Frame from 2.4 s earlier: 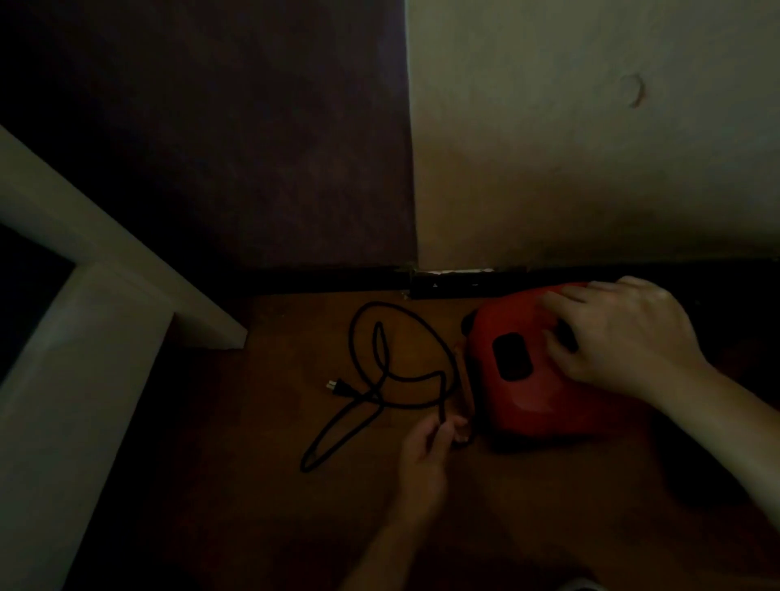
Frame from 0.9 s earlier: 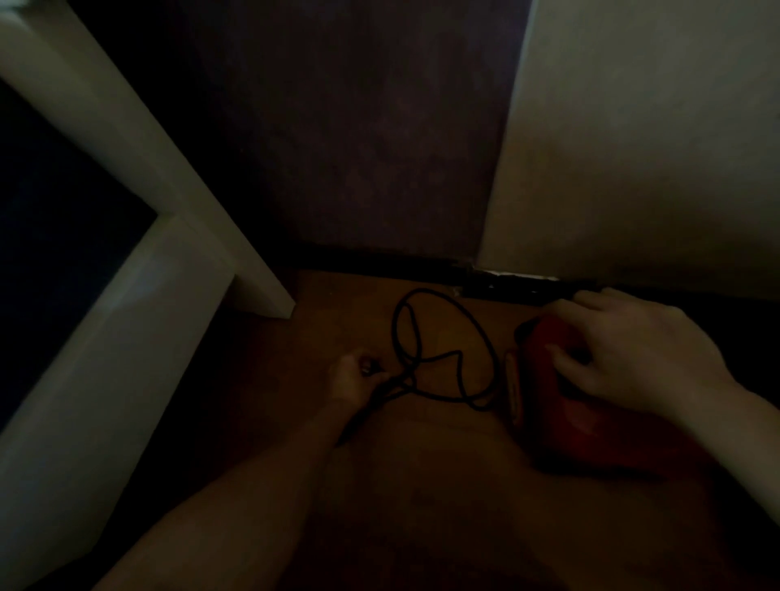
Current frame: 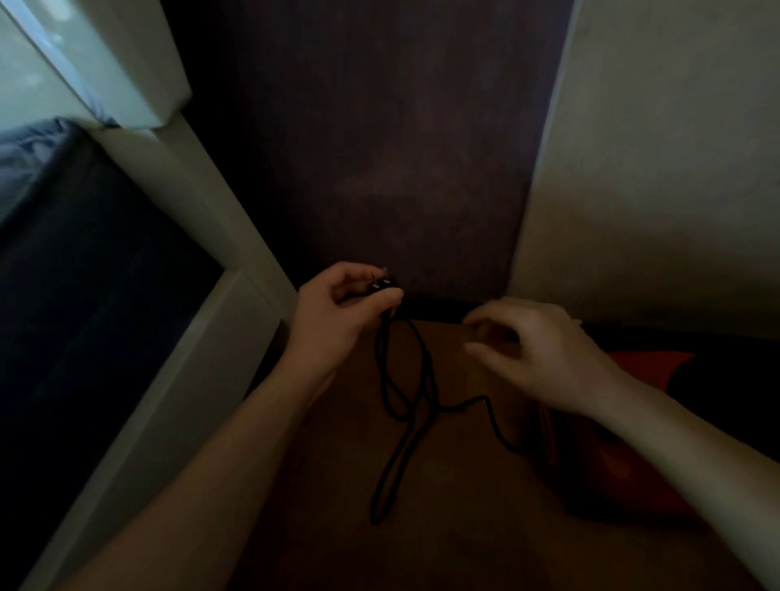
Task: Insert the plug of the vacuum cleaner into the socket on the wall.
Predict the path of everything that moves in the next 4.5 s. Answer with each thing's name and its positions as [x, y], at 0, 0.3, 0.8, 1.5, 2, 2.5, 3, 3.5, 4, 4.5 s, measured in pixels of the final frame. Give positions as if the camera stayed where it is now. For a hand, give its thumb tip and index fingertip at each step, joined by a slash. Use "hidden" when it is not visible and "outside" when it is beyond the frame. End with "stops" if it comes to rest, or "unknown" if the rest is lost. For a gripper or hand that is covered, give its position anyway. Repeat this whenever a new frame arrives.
black power plug with cord: [384, 288] [379, 144] outside outside outside outside outside outside outside outside
left hand: [396, 293]/[384, 275] [393, 139]/[384, 117] outside outside outside outside outside outside outside unknown
right hand: [465, 346]/[461, 324] [369, 207]/[376, 198] outside outside outside outside outside outside outside unknown

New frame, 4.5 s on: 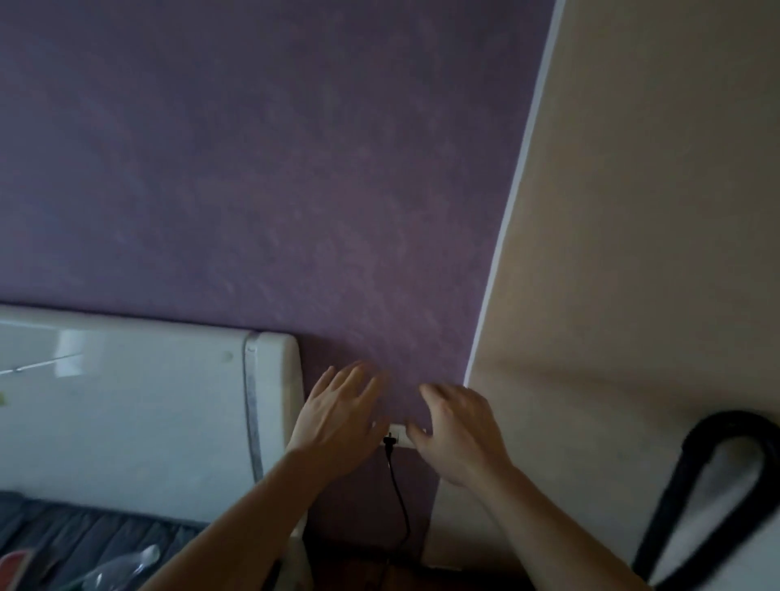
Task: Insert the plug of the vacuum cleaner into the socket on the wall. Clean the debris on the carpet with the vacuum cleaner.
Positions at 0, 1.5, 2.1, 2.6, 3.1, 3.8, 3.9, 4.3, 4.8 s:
black vacuum wand with hose and floor nozzle: [670, 506] [670, 506] [682, 535] [703, 560] outside outside outside outside hidden
left hand: [385, 421]/[385, 376] [704, 482]/[688, 442] [688, 459]/[682, 422] [709, 492]/[689, 464] [778, 558]/[769, 538] outside outside outside outside
right hand: [408, 421]/[420, 404] [752, 503]/[750, 483] [674, 461]/[686, 469] [693, 488]/[707, 492] [720, 547]/[717, 528] outside outside outside outside

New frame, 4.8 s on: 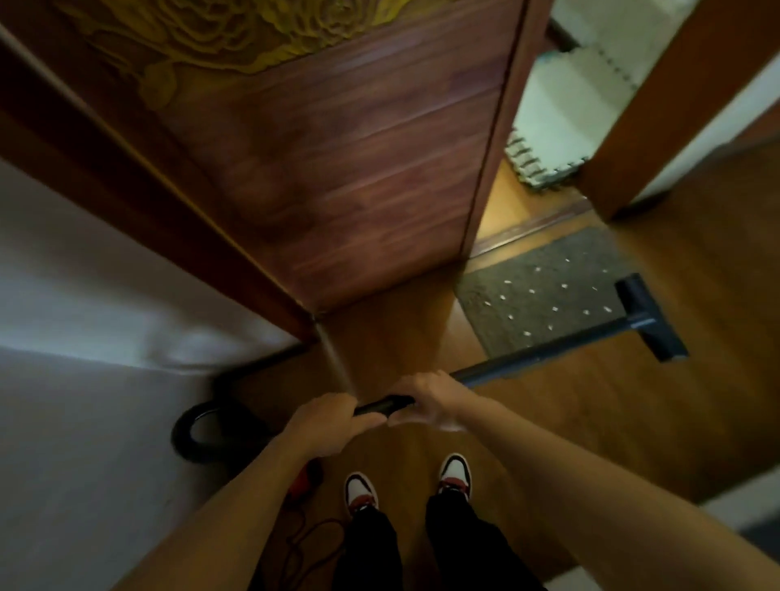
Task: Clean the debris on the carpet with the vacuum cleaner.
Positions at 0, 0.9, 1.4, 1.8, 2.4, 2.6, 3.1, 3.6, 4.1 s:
black vacuum wand with hose and floor nozzle: [506, 364] [449, 393] [443, 400] [436, 412] [419, 421] [417, 420] [402, 437] [402, 449] [400, 450]
left hand: [386, 418]/[358, 434] [401, 455]/[407, 447] [393, 474]/[398, 467] [392, 486]/[394, 487] [360, 490]/[367, 501] [335, 503]/[343, 512] [294, 521]/[276, 500] [303, 514]/[275, 494] [308, 514]/[277, 494]
right hand: [385, 420]/[389, 408] [416, 420]/[434, 411] [401, 442]/[432, 431] [399, 450]/[422, 441] [388, 465]/[411, 447] [381, 466]/[401, 452] [372, 468]/[387, 460] [377, 477]/[385, 473] [376, 476]/[382, 473]

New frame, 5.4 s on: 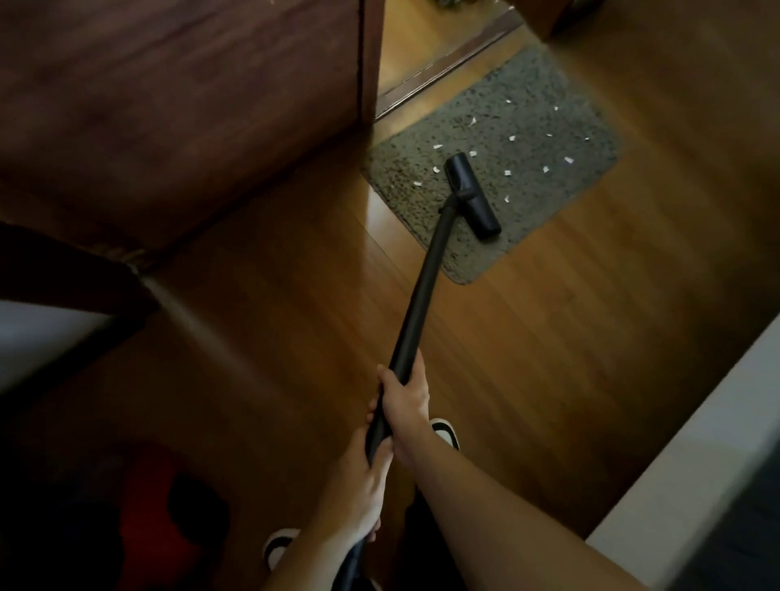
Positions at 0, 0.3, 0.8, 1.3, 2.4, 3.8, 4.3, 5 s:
black vacuum wand with hose and floor nozzle: [418, 307] [454, 280] [463, 282] [393, 336] [446, 230] [356, 281] [431, 249] [416, 268]
left hand: [388, 431]/[388, 431] [433, 397]/[430, 395] [442, 401]/[444, 412] [364, 475]/[373, 483] [451, 329]/[448, 341] [323, 411]/[315, 391] [421, 353]/[409, 351] [392, 381]/[385, 383]
right hand: [379, 369]/[407, 343] [419, 341]/[443, 315] [428, 353]/[455, 322] [358, 422]/[390, 377] [422, 297]/[440, 264] [327, 372]/[352, 333] [403, 322]/[422, 289] [379, 340]/[410, 305]

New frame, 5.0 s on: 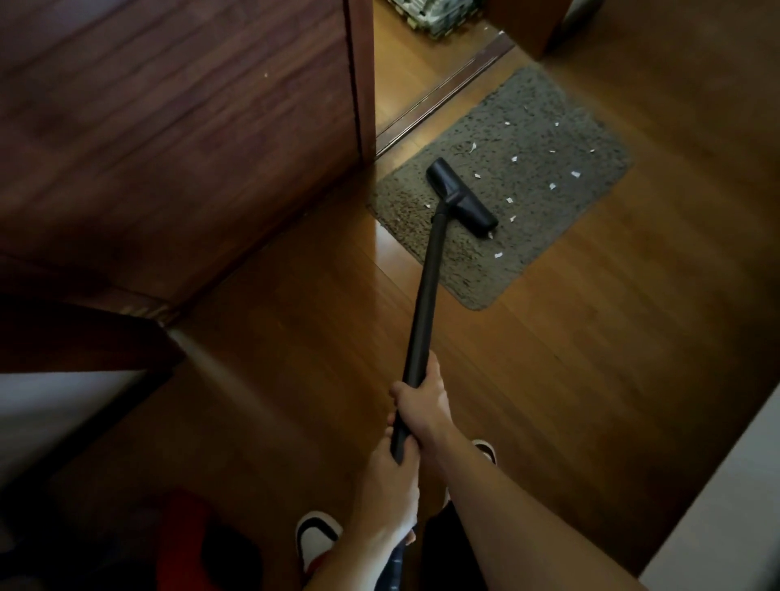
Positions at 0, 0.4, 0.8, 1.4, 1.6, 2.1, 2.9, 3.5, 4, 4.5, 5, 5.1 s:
black vacuum wand with hose and floor nozzle: [425, 311] [368, 349] [342, 360] [420, 291] [461, 283] [447, 329] [420, 376] [490, 334] [497, 320] [405, 352] [412, 308] [425, 299]
left hand: [408, 431]/[403, 431] [337, 472]/[343, 482] [314, 502]/[311, 479] [408, 409]/[398, 411] [440, 405]/[425, 411] [431, 460]/[408, 436] [395, 528]/[367, 486] [476, 457]/[449, 432] [479, 434]/[455, 417] [372, 475]/[352, 443] [397, 433]/[376, 413] [416, 421]/[393, 403]
right hand: [394, 386]/[423, 346] [339, 416]/[360, 380] [310, 436]/[345, 396] [390, 356]/[412, 328] [427, 337]/[448, 315] [408, 399]/[438, 363] [376, 457]/[414, 415] [454, 393]/[479, 362] [461, 375]/[489, 347] [365, 411]/[399, 378] [379, 376]/[407, 342] [394, 365]/[418, 333]

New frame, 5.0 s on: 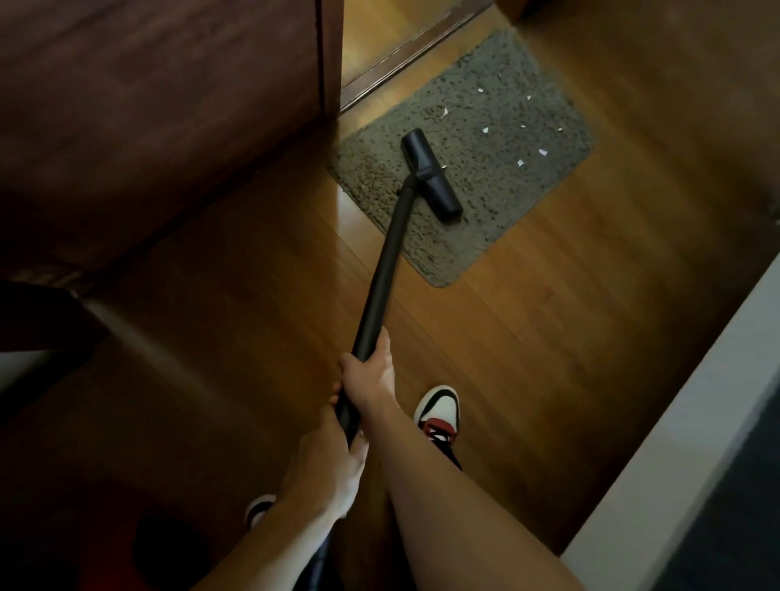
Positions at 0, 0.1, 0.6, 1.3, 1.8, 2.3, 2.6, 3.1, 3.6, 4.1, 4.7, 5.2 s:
black vacuum wand with hose and floor nozzle: [380, 288] [394, 277] [459, 223] [397, 249] [384, 216] [429, 160] [443, 153] [402, 218] [398, 231] [456, 165] [493, 129] [445, 206]
left hand: [362, 424]/[339, 401] [383, 411]/[357, 390] [461, 337]/[427, 322] [375, 375]/[343, 347] [366, 334]/[341, 307] [426, 264]/[394, 244] [444, 251]/[412, 238] [387, 336]/[366, 318] [378, 354]/[362, 334] [448, 276]/[422, 263] [492, 237]/[463, 229] [433, 324]/[418, 320]
right hand: [342, 360]/[372, 323] [358, 349]/[384, 313] [426, 293]/[445, 263] [357, 326]/[390, 293] [349, 294]/[381, 259] [397, 223]/[418, 212] [414, 216]/[435, 203] [363, 294]/[394, 265] [357, 307]/[391, 274] [423, 237]/[449, 212] [463, 199]/[482, 182] [403, 277]/[434, 248]

